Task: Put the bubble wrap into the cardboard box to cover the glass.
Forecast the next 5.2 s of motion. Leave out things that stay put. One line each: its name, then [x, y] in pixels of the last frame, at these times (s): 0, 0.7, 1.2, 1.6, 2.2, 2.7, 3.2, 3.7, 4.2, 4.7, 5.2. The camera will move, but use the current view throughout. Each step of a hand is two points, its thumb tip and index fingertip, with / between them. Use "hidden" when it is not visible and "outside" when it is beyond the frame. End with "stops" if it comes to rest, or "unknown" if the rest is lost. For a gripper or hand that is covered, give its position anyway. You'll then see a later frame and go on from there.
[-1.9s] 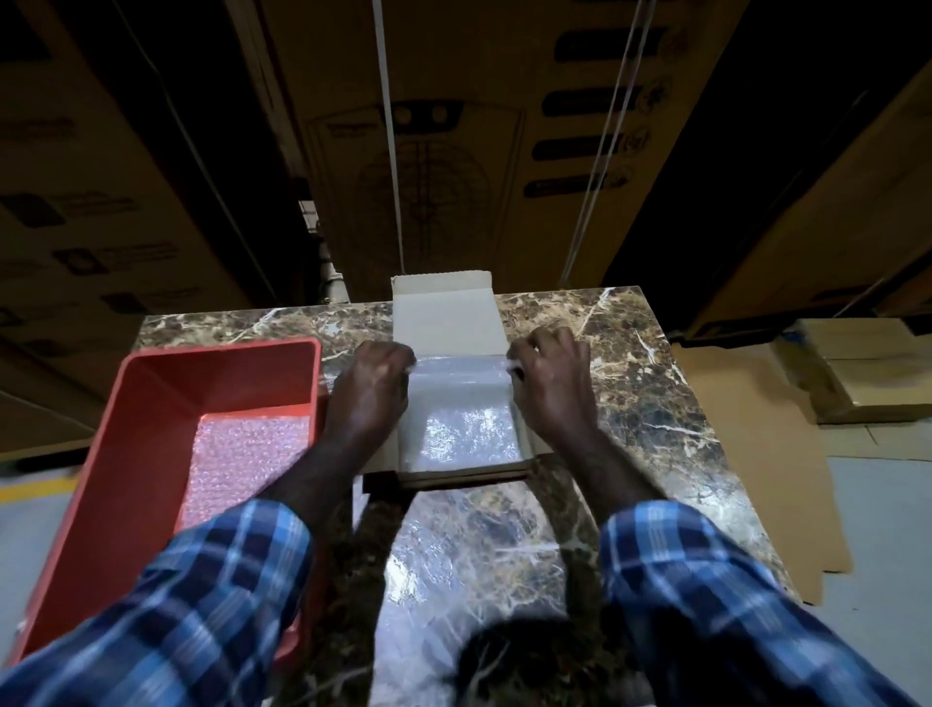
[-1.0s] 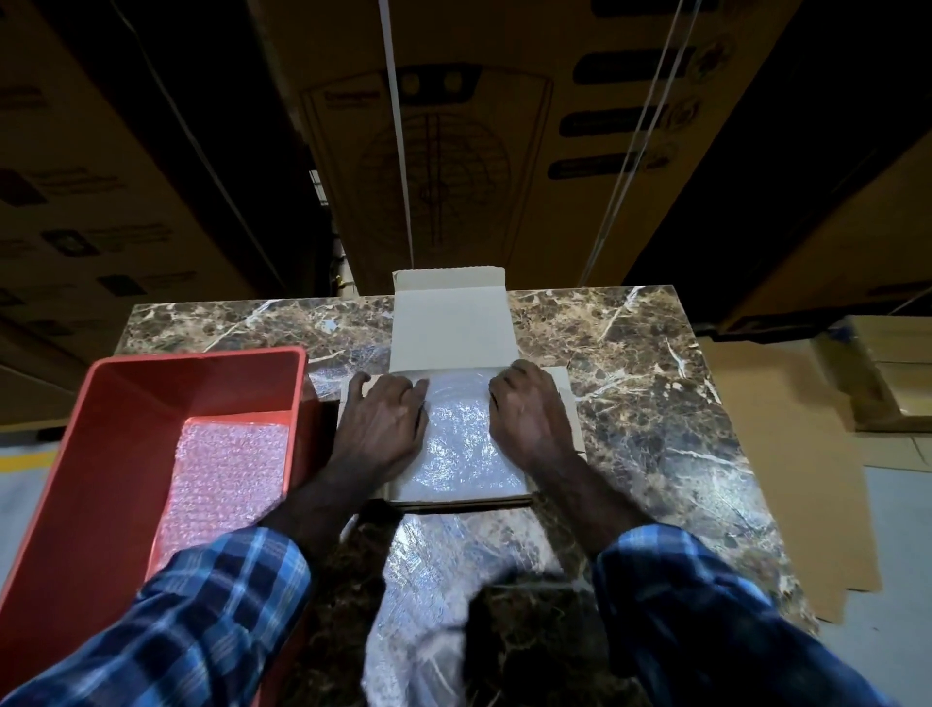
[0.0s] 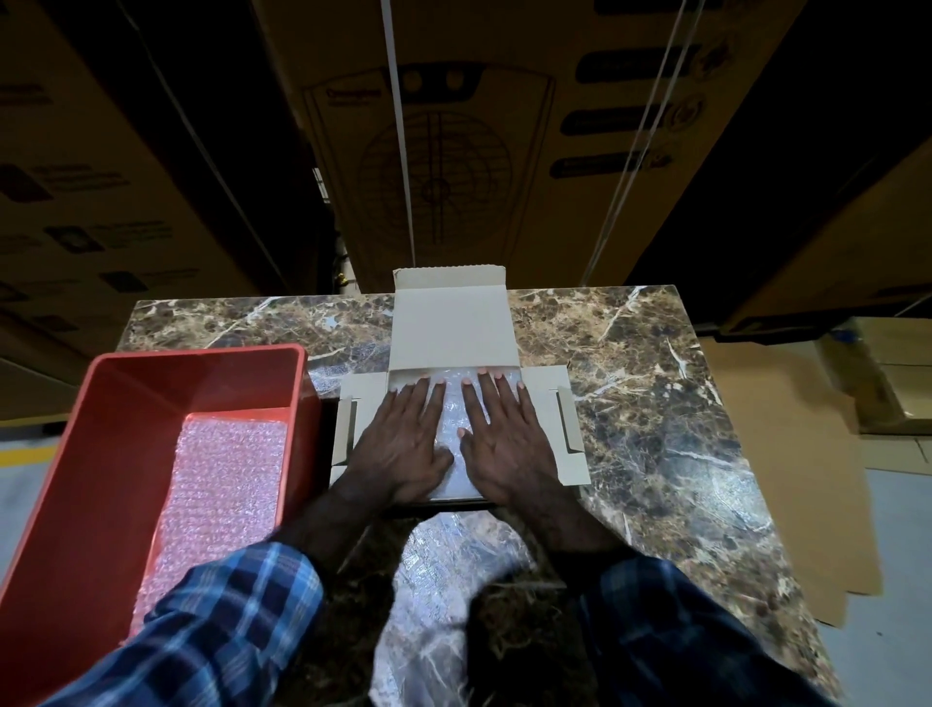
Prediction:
clear bubble wrap sheet: [217, 499] [217, 499] [217, 499] [217, 499] [223, 522] [220, 489] [309, 429] [698, 564] [614, 609] [591, 620] [602, 634]
left hand: [449, 445]/[434, 380] [432, 487]/[424, 372] [436, 484]/[426, 376] [400, 440]/[401, 383] [185, 688]/[202, 631] [201, 552]/[198, 537] [211, 483]/[235, 464] [610, 600]/[637, 583] outside/[543, 676] [507, 696]/[504, 683] [544, 650]/[522, 657]
right hand: [465, 431]/[472, 386] [451, 457]/[484, 375] [449, 458]/[489, 380] [443, 439]/[462, 389] [223, 625]/[241, 604] [221, 573]/[214, 544] [284, 462]/[294, 365] [742, 643]/[748, 598] outside/[645, 698] [665, 632]/[686, 584] [651, 646]/[646, 639]

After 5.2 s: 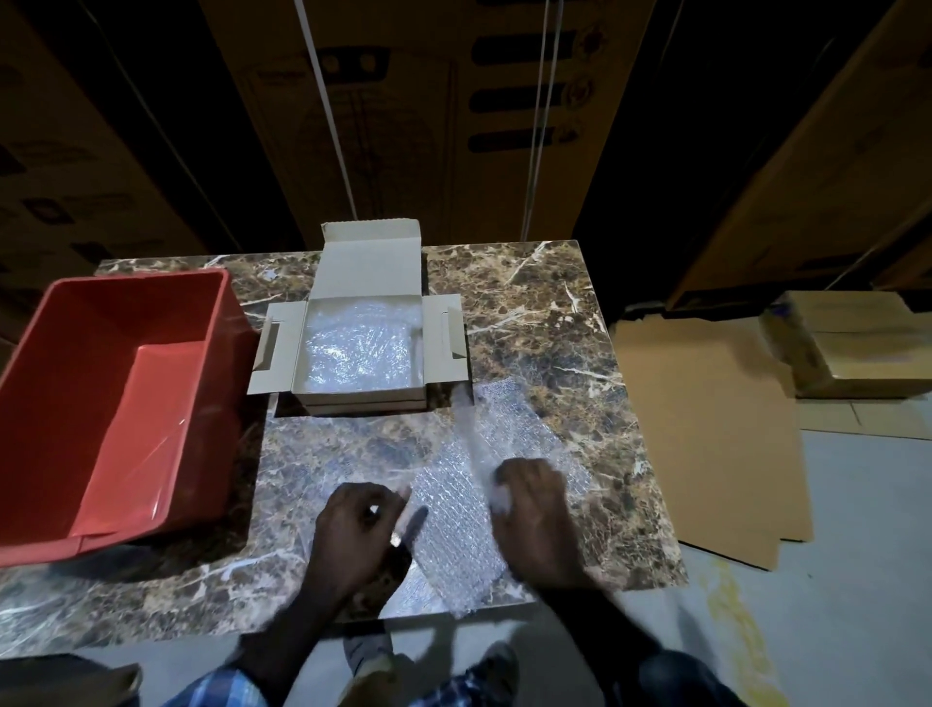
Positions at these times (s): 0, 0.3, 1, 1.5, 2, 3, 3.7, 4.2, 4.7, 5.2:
clear bubble wrap sheet: [473, 496] [447, 488] [446, 495] [446, 488] [506, 460] [511, 472] [498, 470] [436, 499] [449, 494] [464, 500]
left hand: [406, 486]/[398, 505] [366, 520]/[364, 519] [283, 507]/[273, 512] [317, 463]/[316, 466] [457, 466]/[465, 427] [456, 519]/[464, 472] [429, 494]/[434, 482] [356, 551]/[345, 499] [377, 506]/[384, 487] [431, 454]/[427, 456]
right hand: [505, 495]/[498, 486] [456, 523]/[441, 499] [471, 495]/[477, 447] [431, 487]/[429, 493] [541, 439]/[534, 427] [572, 449]/[567, 413] [432, 568]/[451, 512] [419, 536]/[427, 545] [450, 519]/[469, 530] [488, 513]/[491, 530]

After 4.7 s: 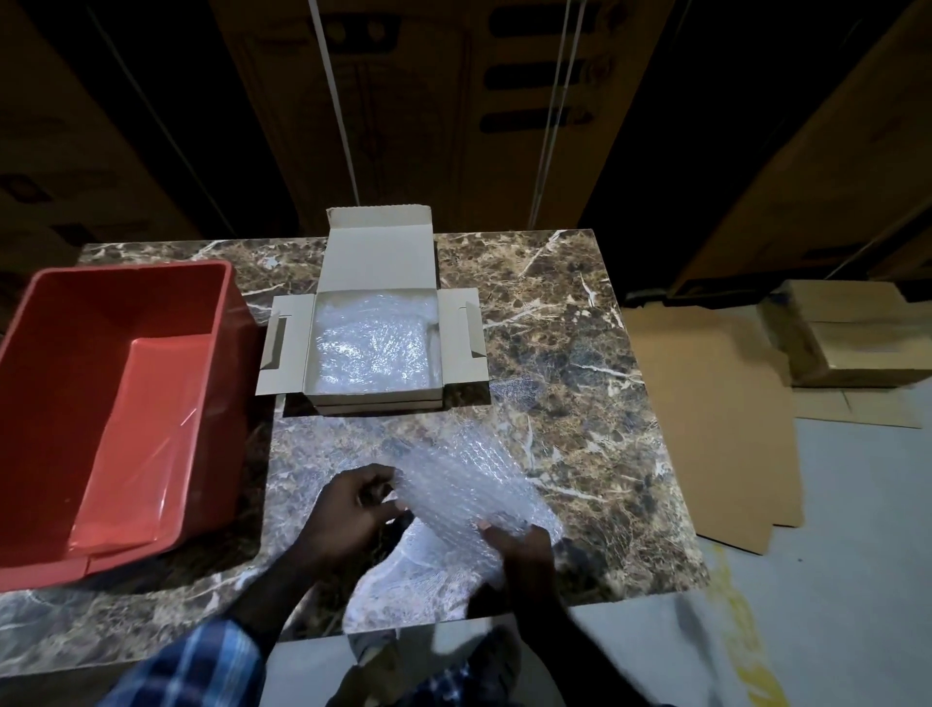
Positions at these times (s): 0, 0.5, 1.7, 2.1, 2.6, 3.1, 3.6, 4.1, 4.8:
clear bubble wrap sheet: [469, 499] [484, 503] [390, 369] [355, 325] [370, 343] [375, 338] [374, 343] [378, 336] [375, 333]
left hand: [397, 513]/[406, 495] [450, 457]/[446, 459] [344, 390]/[367, 363] [297, 323]/[325, 294] [350, 364]/[350, 322] [372, 361]/[343, 300] [362, 371]/[346, 302] [338, 331]/[325, 306] [352, 330]/[353, 324]
right hand: [473, 525]/[492, 536] [510, 518]/[513, 535] [427, 388]/[423, 373] [408, 342]/[393, 310] [374, 354]/[384, 313] [378, 363]/[396, 309] [393, 376]/[397, 308] [427, 322]/[440, 288] [406, 332]/[439, 321]

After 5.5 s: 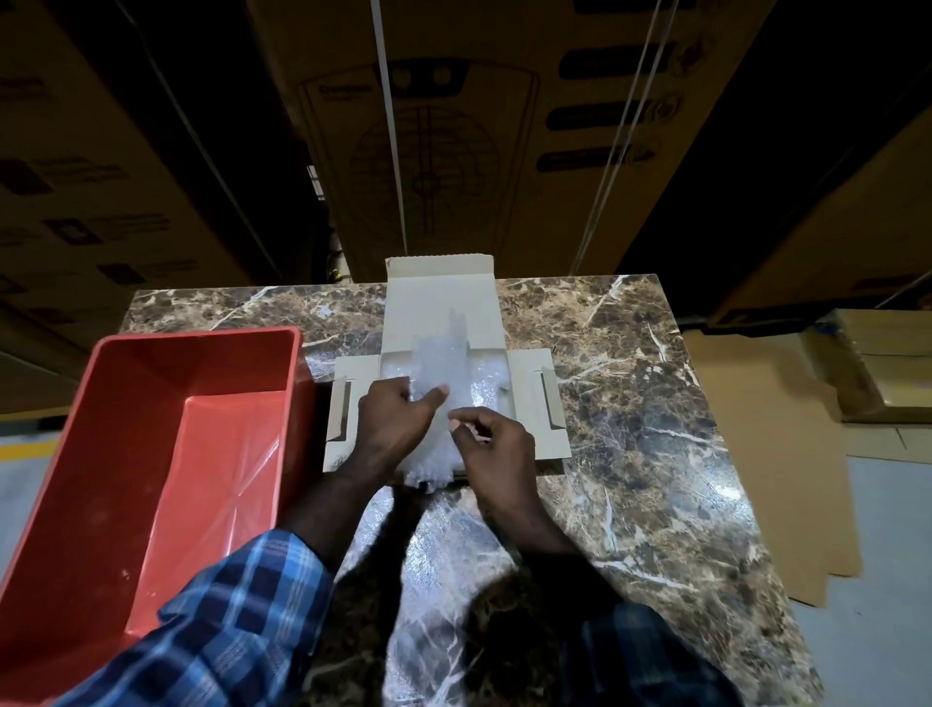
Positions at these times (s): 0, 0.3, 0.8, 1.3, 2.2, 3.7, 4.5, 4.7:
left hand: [445, 378]/[422, 412] [392, 362]/[392, 379] [392, 391]/[372, 371] [394, 403]/[379, 356] [385, 428]/[396, 355] [385, 450]/[396, 369] [401, 440]/[397, 374] [394, 444]/[398, 373]
right hand: [452, 420]/[444, 415] [518, 419]/[523, 401] [513, 429]/[512, 403] [503, 439]/[503, 412] [500, 430]/[492, 368] [513, 404]/[493, 347] [509, 417]/[504, 399] [502, 438]/[503, 400]

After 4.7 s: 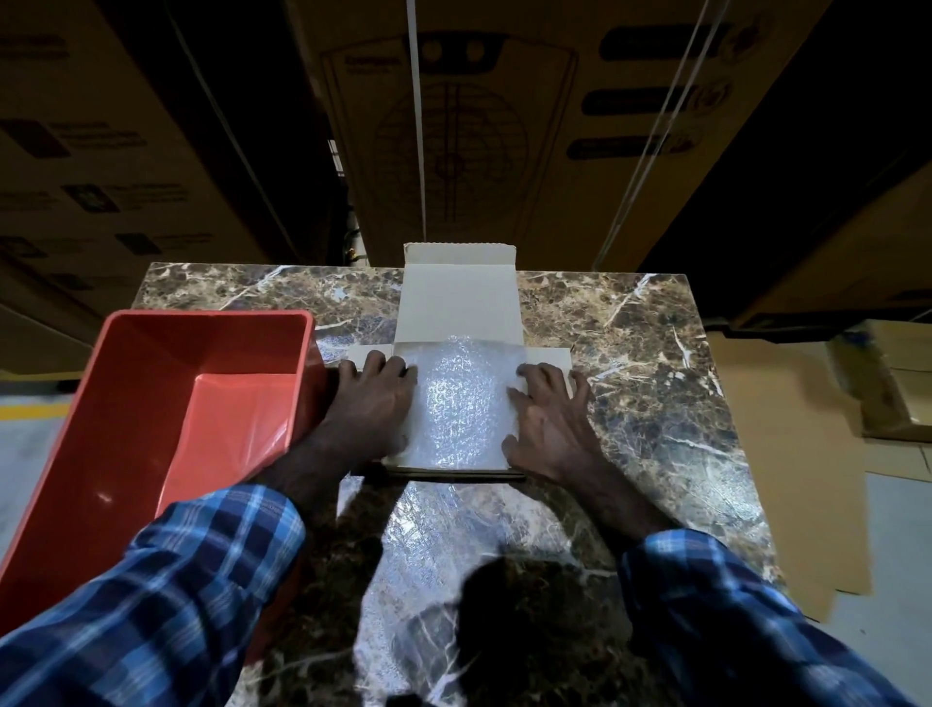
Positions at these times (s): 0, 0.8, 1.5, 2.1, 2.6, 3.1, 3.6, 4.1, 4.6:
left hand: [403, 437]/[411, 364] [404, 467]/[416, 360] [403, 462]/[420, 348] [403, 444]/[413, 346] [413, 514]/[406, 491] [415, 522]/[390, 487] [366, 422]/[361, 413] [427, 431]/[426, 408] [431, 430]/[427, 385]
right hand: [514, 438]/[517, 398] [493, 464]/[505, 357] [500, 461]/[501, 350] [498, 435]/[500, 347] [505, 520]/[503, 515] [535, 508]/[544, 500] [549, 422]/[558, 414] [489, 426]/[488, 412] [485, 422]/[483, 391]

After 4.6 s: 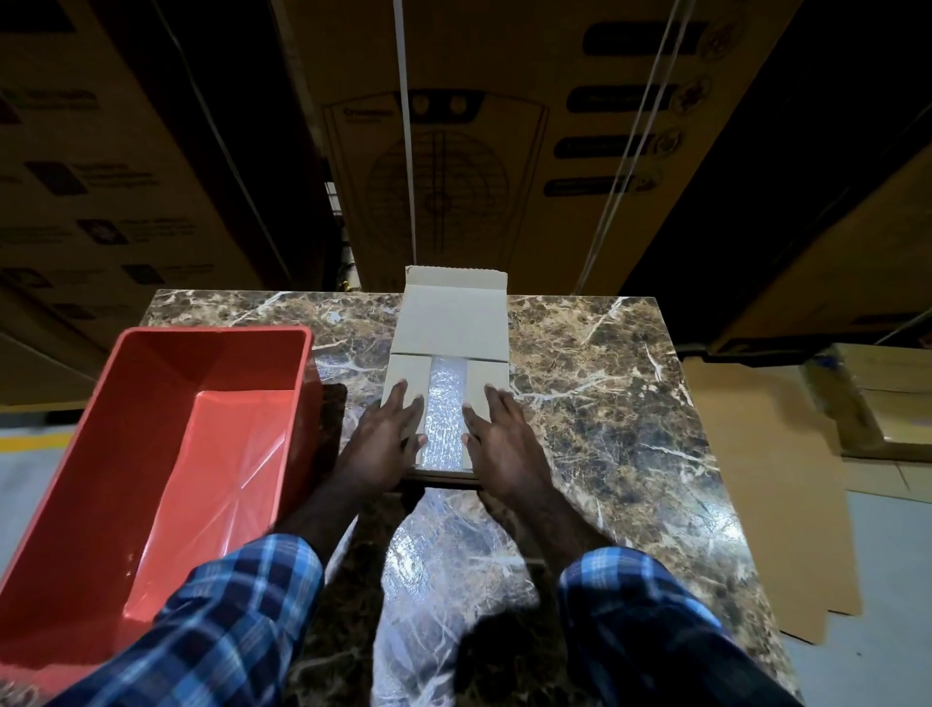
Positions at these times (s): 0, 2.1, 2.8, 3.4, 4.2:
left hand: [421, 439]/[417, 397] [382, 407]/[390, 375] [422, 468]/[411, 390] [430, 458]/[407, 399] [436, 476]/[421, 428]
right hand: [470, 429]/[469, 402] [486, 407]/[498, 372] [480, 464]/[482, 415] [484, 466]/[477, 424] [467, 475]/[471, 431]

